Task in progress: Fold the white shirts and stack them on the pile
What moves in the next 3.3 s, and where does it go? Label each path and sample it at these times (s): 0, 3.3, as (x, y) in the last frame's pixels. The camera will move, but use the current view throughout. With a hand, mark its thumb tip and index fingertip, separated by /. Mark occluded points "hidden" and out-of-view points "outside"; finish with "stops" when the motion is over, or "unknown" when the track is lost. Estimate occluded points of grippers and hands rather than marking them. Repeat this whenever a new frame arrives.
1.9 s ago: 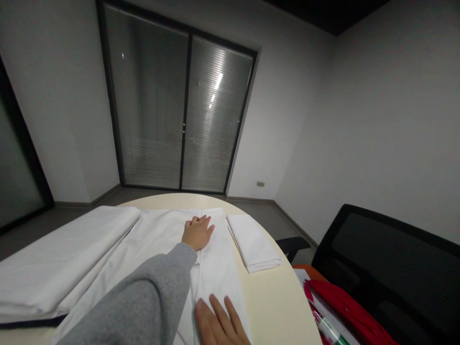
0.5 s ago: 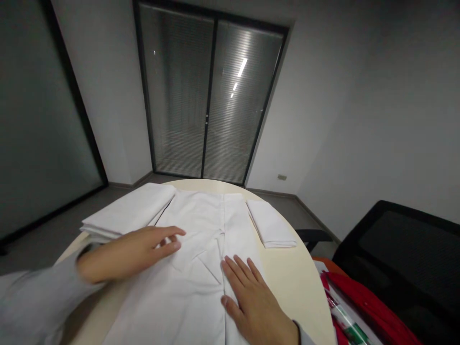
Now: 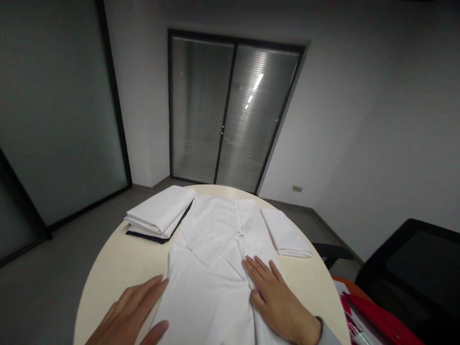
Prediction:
white shirt: (214, 278) (241, 254)

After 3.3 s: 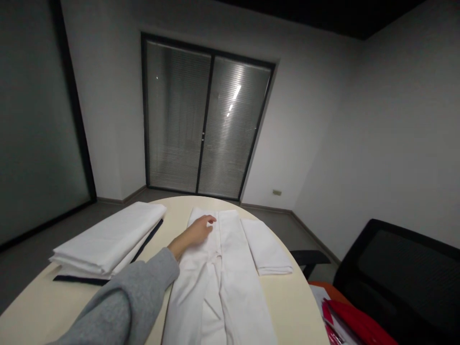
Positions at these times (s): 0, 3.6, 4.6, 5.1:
white shirt: (217, 280) (214, 283) (204, 289) (206, 293)
left hand: (210, 229)/(214, 224) (225, 250)/(222, 236) (216, 243)/(220, 232) (210, 236)/(216, 237)

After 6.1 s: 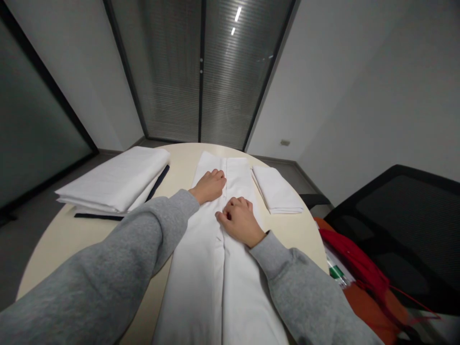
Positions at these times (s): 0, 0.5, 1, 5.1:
white shirt: (220, 233) (221, 233) (220, 232) (224, 221)
left hand: (221, 185)/(225, 188) (221, 184)/(225, 185) (225, 182)/(227, 177) (233, 185)/(233, 173)

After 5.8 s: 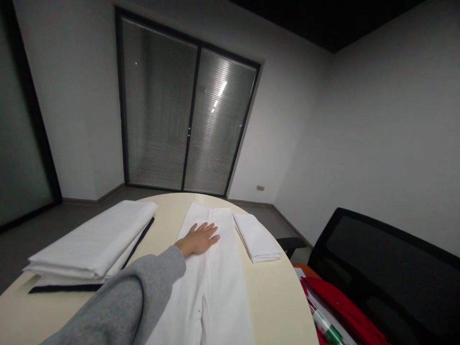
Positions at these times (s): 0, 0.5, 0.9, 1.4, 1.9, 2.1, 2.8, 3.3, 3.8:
white shirt: (206, 276) (195, 276) (200, 263) (194, 266) (197, 263) (195, 264) (196, 262) (194, 285) (194, 288)
left hand: (218, 234)/(218, 227) (193, 223)/(189, 215) (185, 217)/(178, 207) (177, 215)/(173, 205) (185, 207)/(181, 206) (186, 202)/(187, 201) (182, 205)/(187, 200) (158, 276)/(169, 278) (160, 284)/(165, 290)

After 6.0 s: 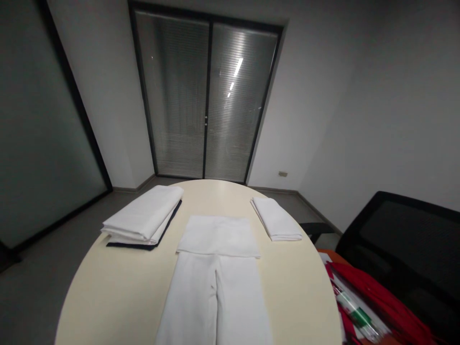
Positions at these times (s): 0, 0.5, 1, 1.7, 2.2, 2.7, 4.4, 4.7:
white shirt: (216, 273) (215, 277) (213, 283) (211, 282) (211, 278) (213, 266) (188, 302) (187, 301)

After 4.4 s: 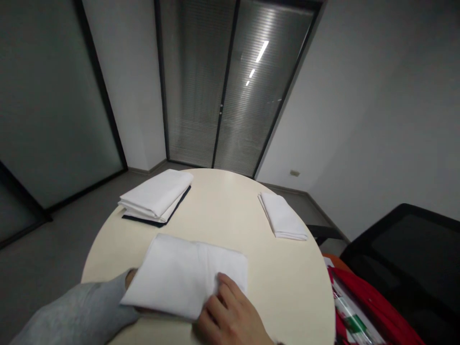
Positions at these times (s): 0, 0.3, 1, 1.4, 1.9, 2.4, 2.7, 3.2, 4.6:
white shirt: (190, 277) (190, 276) (186, 277) (186, 276) (178, 277) (182, 285) (190, 289) (206, 300) (283, 210)
right hand: (199, 312)/(206, 319) (198, 315)/(203, 318) (187, 284)/(188, 250) (187, 291)/(189, 251) (189, 293)/(188, 254) (196, 285)/(193, 255) (201, 264)/(204, 251) (213, 301)/(200, 273) (261, 198)/(263, 189)

